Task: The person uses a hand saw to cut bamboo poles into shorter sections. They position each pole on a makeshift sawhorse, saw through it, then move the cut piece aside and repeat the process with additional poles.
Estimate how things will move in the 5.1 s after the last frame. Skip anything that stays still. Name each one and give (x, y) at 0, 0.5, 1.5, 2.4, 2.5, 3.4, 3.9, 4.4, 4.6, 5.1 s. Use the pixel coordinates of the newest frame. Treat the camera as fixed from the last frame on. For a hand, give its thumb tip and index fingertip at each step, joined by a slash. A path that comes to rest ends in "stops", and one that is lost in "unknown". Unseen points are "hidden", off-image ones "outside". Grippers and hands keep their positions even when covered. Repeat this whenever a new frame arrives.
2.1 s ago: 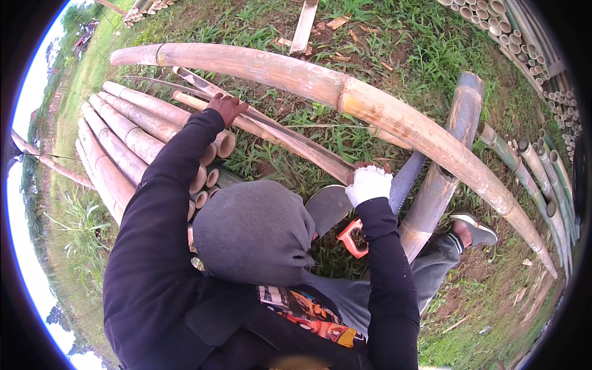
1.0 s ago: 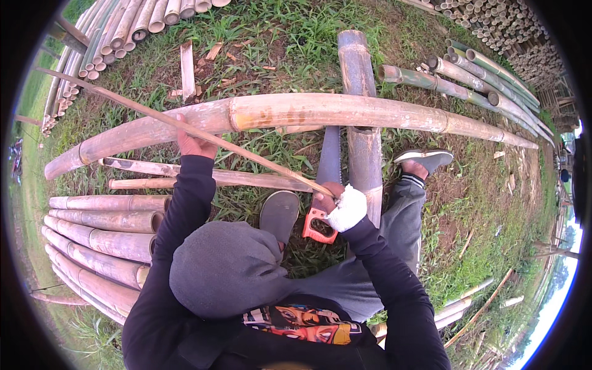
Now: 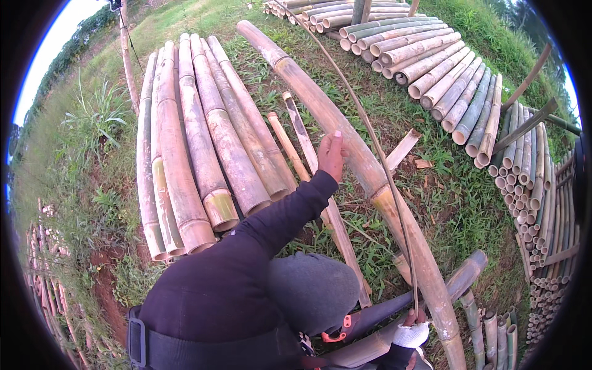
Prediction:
thick tan bamboo pole: (356, 153) (359, 162) (365, 166) (401, 240) (403, 244) (412, 247) (412, 241) (410, 238) stops
thin bamboo measuring strip: (372, 134) (348, 146) (372, 164) (413, 221) (417, 229) (422, 238) (417, 228) stops
hand saw with orange handle: (374, 315) (374, 315) (374, 315) (374, 315) (374, 315) (355, 332) outside (381, 366) stops
left hand: (342, 133)/(338, 136) (367, 146)/(350, 140) (406, 197)/(385, 180) (412, 235)/(427, 235) (409, 236)/(425, 237) (409, 234)/(423, 237) (408, 229)/(421, 231) stops
right hand: (412, 309)/(412, 311) (420, 313)/(420, 317) (440, 337)/(440, 342) (446, 319)/(456, 313) (439, 324)/(452, 319) (306, 356)/(316, 358) outside outside outside outside

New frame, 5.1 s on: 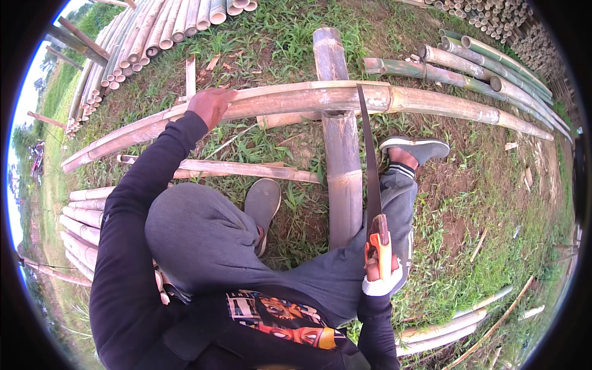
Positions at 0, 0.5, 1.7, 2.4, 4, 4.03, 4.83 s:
thick tan bamboo pole: (259, 103) (259, 104) (261, 101) (216, 108) (228, 111) stops
thin bamboo measuring strip: (222, 97) (219, 98) (150, 169) stops
hand saw with orange handle: (375, 194) (382, 201) (370, 178) (314, 141) (313, 128) (314, 118) (303, 161)
left hand: (225, 105)/(235, 93) (213, 111)/(221, 94) (237, 120)/(251, 86) (290, 95)/(290, 77) (314, 96)/(303, 90) (314, 97)/(303, 89) (214, 128)/(212, 98)
right hand: (371, 261)/(375, 260) (381, 271)/(384, 267) (370, 254)/(374, 248) (327, 206)/(348, 188) (327, 187)/(342, 172) (327, 174)/(342, 160) (324, 225)/(352, 204)

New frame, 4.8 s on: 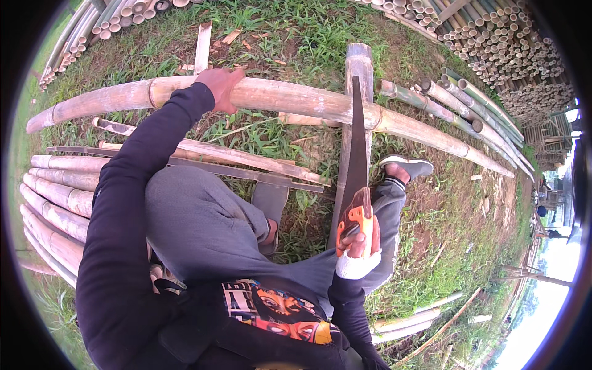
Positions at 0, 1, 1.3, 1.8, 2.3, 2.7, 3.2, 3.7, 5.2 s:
hand saw with orange handle: (356, 176) (363, 109) (358, 189) (356, 188) (361, 107) (363, 141) (364, 109) (363, 104) (356, 186)
right hand: (362, 231)/(372, 214) (372, 143)/(378, 132) (368, 248)/(375, 221) (363, 246)/(367, 224) (367, 146)/(379, 139) (367, 189)/(370, 191) (372, 143)/(369, 147) (365, 134)/(369, 135) (356, 242)/(359, 243)

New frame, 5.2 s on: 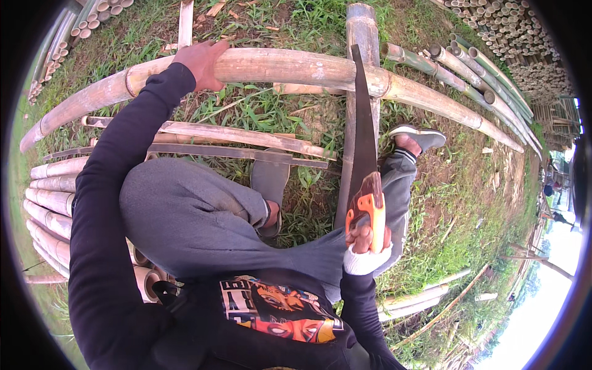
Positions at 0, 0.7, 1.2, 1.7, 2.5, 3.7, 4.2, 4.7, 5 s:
hand saw with orange handle: (364, 162) (363, 172) (362, 157) (364, 115) (374, 75) (370, 75) (369, 135) (366, 172) (363, 71)
right hand: (364, 226)/(368, 226) (364, 244)/(364, 241) (361, 223)/(364, 226) (362, 175)/(367, 177) (387, 98)/(387, 96) (376, 105)/(381, 103) (377, 187)/(382, 179) (368, 237)/(373, 227) (362, 106)/(371, 105)

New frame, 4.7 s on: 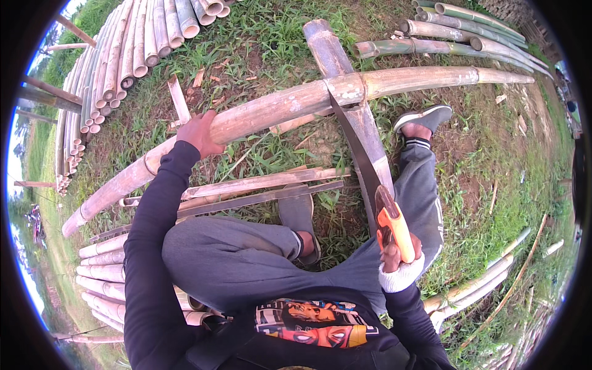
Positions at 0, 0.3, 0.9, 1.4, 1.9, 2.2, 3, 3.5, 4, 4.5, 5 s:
hand saw with orange handle: (370, 178) (332, 85) (331, 87) (334, 93) (362, 163) (337, 102) (368, 181) (355, 151) (337, 107) (331, 92) (334, 102)
right hand: (390, 239)/(395, 227) (345, 118)/(354, 113) (342, 111)/(351, 109) (349, 125)/(357, 124) (382, 214)/(390, 205) (354, 137)/(362, 137) (387, 243)/(393, 236) (373, 196)/(379, 192) (351, 149)/(357, 145) (341, 122)/(349, 120) (344, 134)/(351, 132)

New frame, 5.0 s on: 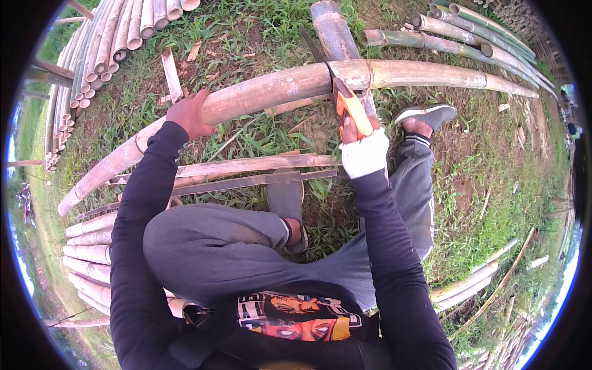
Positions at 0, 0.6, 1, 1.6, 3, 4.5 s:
thick tan bamboo pole: (227, 104) (225, 107) (225, 110) (223, 111) (170, 195) (108, 332)
hand saw with orange handle: (337, 87) (336, 87) (362, 178) (362, 180) (353, 180) (353, 180)
left hand: (210, 129)/(206, 90) (214, 133)/(208, 96) (214, 135)/(208, 99) (215, 135)/(208, 101) (221, 183)/(207, 157) (90, 311)/(89, 296)
right hand: (344, 123)/(352, 120) (343, 125)/(351, 122) (369, 232)/(376, 226) (364, 234)/(375, 226) (339, 148)/(340, 142) (169, 367)/(126, 336)

